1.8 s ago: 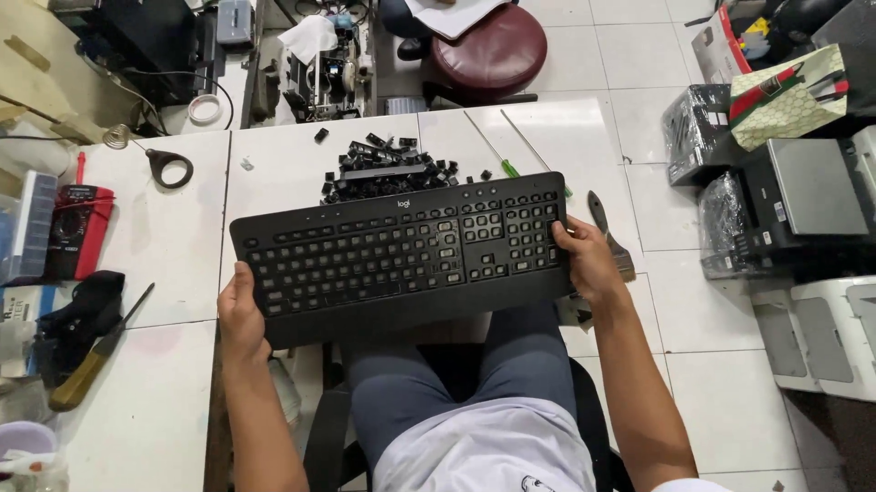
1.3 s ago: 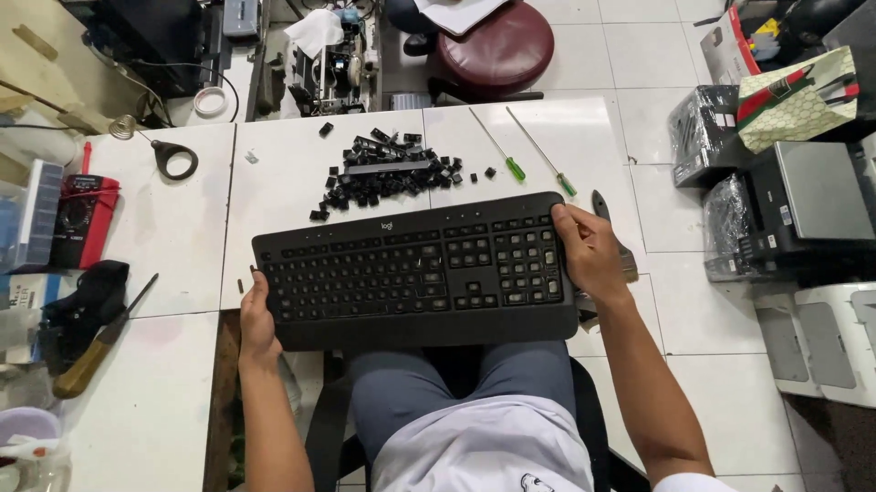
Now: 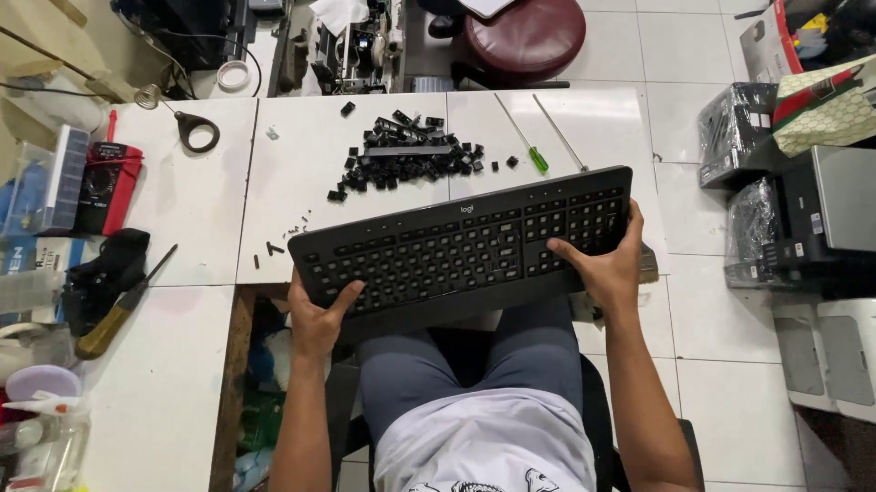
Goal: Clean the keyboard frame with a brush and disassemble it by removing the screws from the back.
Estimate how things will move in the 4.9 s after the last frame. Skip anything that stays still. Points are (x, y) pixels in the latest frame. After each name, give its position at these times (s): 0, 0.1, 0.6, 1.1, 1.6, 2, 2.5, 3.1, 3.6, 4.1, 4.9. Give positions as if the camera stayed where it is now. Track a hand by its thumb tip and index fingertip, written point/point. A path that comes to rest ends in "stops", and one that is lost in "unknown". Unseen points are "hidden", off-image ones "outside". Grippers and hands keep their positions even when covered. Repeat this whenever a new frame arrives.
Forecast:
black Logitech keyboard: (463, 254) (464, 256) (468, 267) (478, 237) (477, 232) (483, 240) (491, 241) (490, 240) (493, 237) (489, 235) (484, 232)
left hand: (356, 283)/(318, 240) (360, 283)/(330, 243) (351, 268)/(350, 271) (360, 242)/(352, 236) (356, 244)/(350, 241) (364, 253)/(356, 246) (357, 258)/(343, 233) (349, 254)/(348, 242) (415, 249)/(423, 234) (429, 243)/(442, 231) (434, 237)/(452, 229)
right hand: (550, 240)/(626, 194) (549, 241)/(625, 194) (545, 276)/(624, 224) (557, 236)/(637, 202) (568, 221)/(661, 179) (452, 260)/(443, 233) (440, 244)/(432, 238) (441, 242)/(432, 237) (444, 240)/(433, 237) (461, 236)/(452, 226) (461, 234)/(452, 222)

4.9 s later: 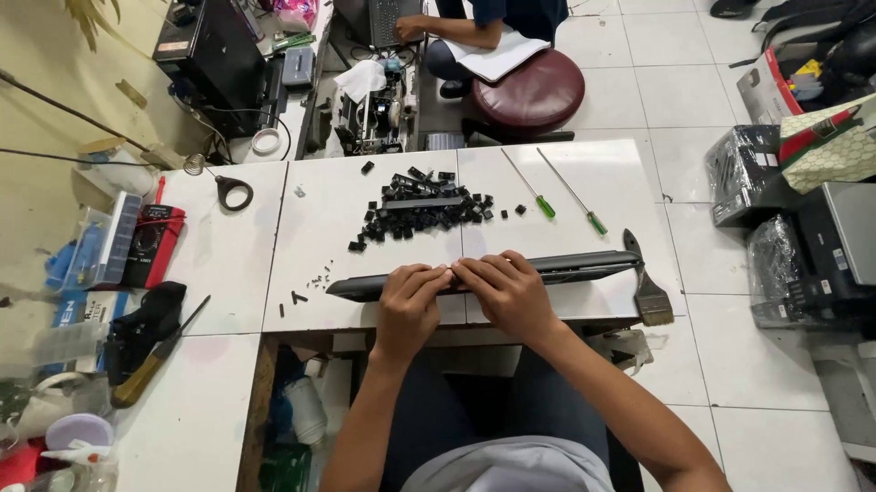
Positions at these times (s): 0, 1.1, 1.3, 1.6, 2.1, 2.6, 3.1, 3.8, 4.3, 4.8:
black Logitech keyboard: (483, 276) (470, 270) (470, 268) (467, 269) (460, 268) (456, 267) (452, 268) (448, 264) stops
left hand: (437, 282)/(453, 274) (485, 270)/(486, 258) (484, 267)/(486, 259) (485, 269)/(486, 258) (504, 265)/(509, 253) (522, 269)/(521, 251) (515, 262)/(525, 253) (532, 265)/(536, 252) (526, 264)/(534, 252) (534, 263)/(542, 254)
right hand: (461, 278)/(452, 268) (506, 262)/(493, 254) (507, 261)/(494, 253) (529, 261)/(521, 247) (522, 259)/(511, 247) (548, 256)/(537, 245) (551, 255)/(533, 245) (550, 258)/(537, 247) (560, 263)/(556, 245) (560, 259)/(552, 247)

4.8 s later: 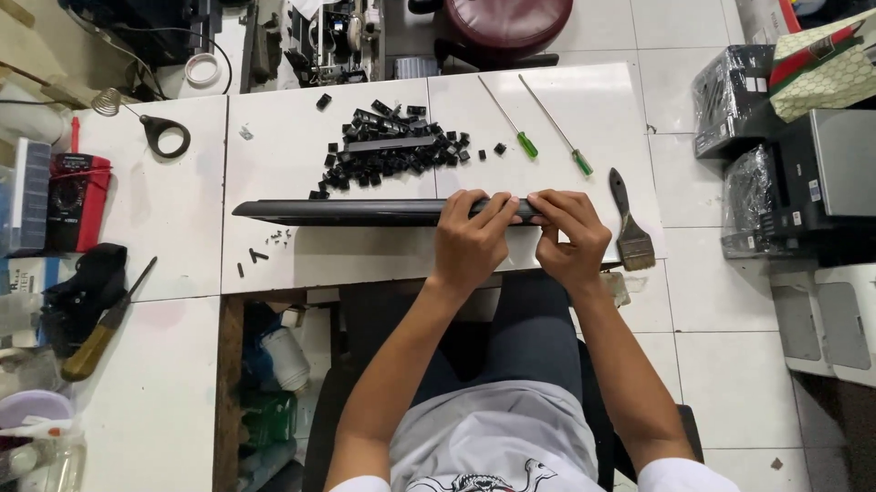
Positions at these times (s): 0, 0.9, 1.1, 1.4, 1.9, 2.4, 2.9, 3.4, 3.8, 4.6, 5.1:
black Logitech keyboard: (408, 212) (438, 227) (446, 208) (431, 165) (451, 179) (487, 228) (472, 249) (453, 240) stops
left hand: (510, 212)/(518, 202) (546, 270)/(562, 257) (523, 323)/(399, 246) (474, 291)/(447, 240) (367, 303)/(360, 245) (337, 266)/(384, 232) (329, 271)/(335, 257) (320, 240)/(319, 236) (341, 251)/(319, 235) (267, 243)/(267, 242) (403, 272)/(403, 270)
right hand: (538, 207)/(530, 195) (549, 266)/(569, 253) (574, 330)/(579, 282) (519, 328)/(506, 313) (537, 223)/(543, 164) (539, 219)/(537, 214) (517, 257)/(515, 252) (485, 267)/(476, 276) (483, 267)/(472, 292) (486, 292)/(484, 305) (457, 289)/(449, 273)

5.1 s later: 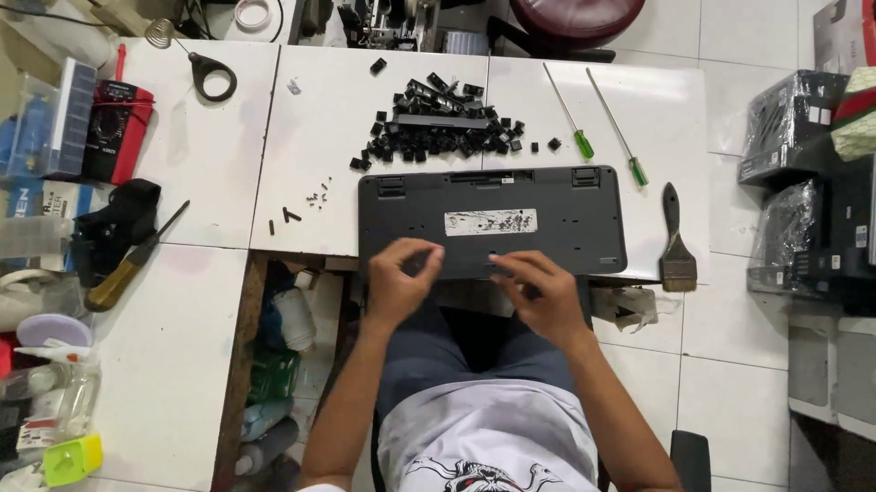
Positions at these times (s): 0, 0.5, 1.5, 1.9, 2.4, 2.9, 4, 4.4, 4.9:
shorter green-handled screwdriver: (568, 112) (568, 112) (568, 112) (568, 112) (568, 112) (566, 104) (605, 173) (592, 183) (564, 190)
tiny screw: (439, 251) (492, 275) (564, 220) (564, 219) (565, 216) hidden hidden hidden hidden
left hand: (441, 252)/(442, 250) (492, 284)/(494, 276) (486, 284)/(484, 262) (485, 285)/(483, 266) (484, 287)/(483, 268) (483, 291)/(482, 264) (334, 224)/(327, 209) (327, 219)/(315, 202) (321, 206)/(313, 192)
right hand: (496, 278)/(492, 261) (502, 279)/(492, 273) (566, 219)/(566, 213) (564, 219)/(568, 211) (569, 222)/(570, 211) (579, 139)/(590, 135) (641, 180)/(650, 164) (633, 187)/(645, 168) (603, 196)/(627, 183)

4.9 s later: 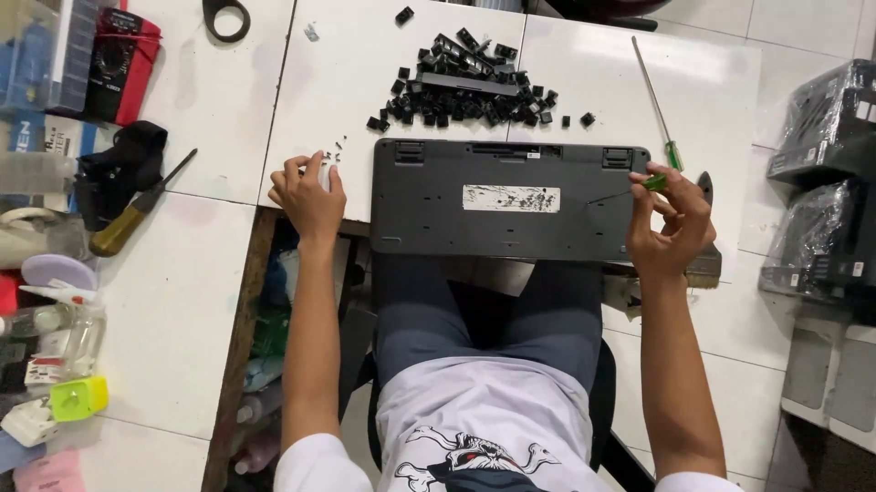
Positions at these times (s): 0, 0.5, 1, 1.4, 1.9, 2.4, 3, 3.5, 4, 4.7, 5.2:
shorter green-handled screwdriver: (626, 191) (621, 195) (621, 192) (624, 191) (629, 191) (625, 188) (623, 193) (622, 195) (633, 191) (510, 179) (461, 168)
tiny screw: hidden hidden (330, 157) (434, 195) (435, 197) (437, 198) (438, 199) (438, 197) hidden hidden hidden
left hand: (332, 169)/(324, 153) (316, 160)/(319, 151) (328, 161)/(327, 161) (433, 199)/(432, 199) (434, 207)/(431, 208) (438, 208)/(435, 203) (436, 208)/(437, 200) (434, 205)/(433, 200) (455, 227)/(442, 202) (441, 242)/(439, 201) (430, 242)/(442, 205)
right hand: (639, 187)/(670, 177) (626, 183)/(652, 186) (632, 186)/(654, 177) (638, 186)/(662, 175) (639, 187)/(663, 178) (633, 176)/(655, 177) (629, 176)/(658, 183) (620, 183)/(646, 182) (633, 174)/(664, 194) (529, 165)/(564, 139) (476, 159)/(494, 135)

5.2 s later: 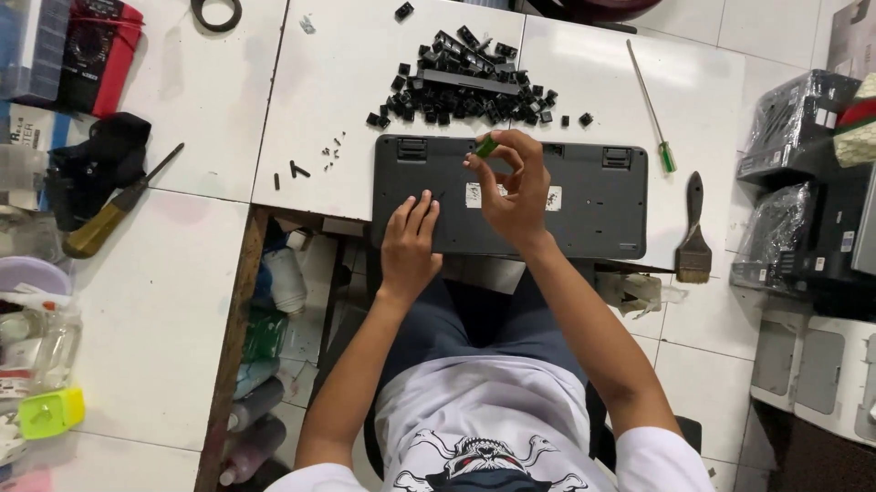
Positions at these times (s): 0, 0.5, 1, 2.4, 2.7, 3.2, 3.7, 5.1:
shorter green-handled screwdriver: (465, 167) (441, 180) (462, 175) (454, 181) (455, 182) (508, 211) (557, 229) (413, 176)
tiny screw: hidden hidden hidden hidden hidden hidden (343, 160) (389, 193)
left hand: (425, 242)/(437, 205) (423, 242)/(435, 205) (426, 239)/(437, 204) (425, 238)/(435, 204) (433, 248)/(436, 202) (318, 153)/(313, 147) (341, 163)/(340, 163) (391, 204)/(386, 188)
right hand: (478, 158)/(498, 134) (436, 179)/(438, 162) (448, 179)/(450, 170) (449, 176)/(453, 173) (450, 173)/(457, 171) (518, 203)/(548, 184) (571, 224)/(607, 213) (419, 169)/(435, 150)

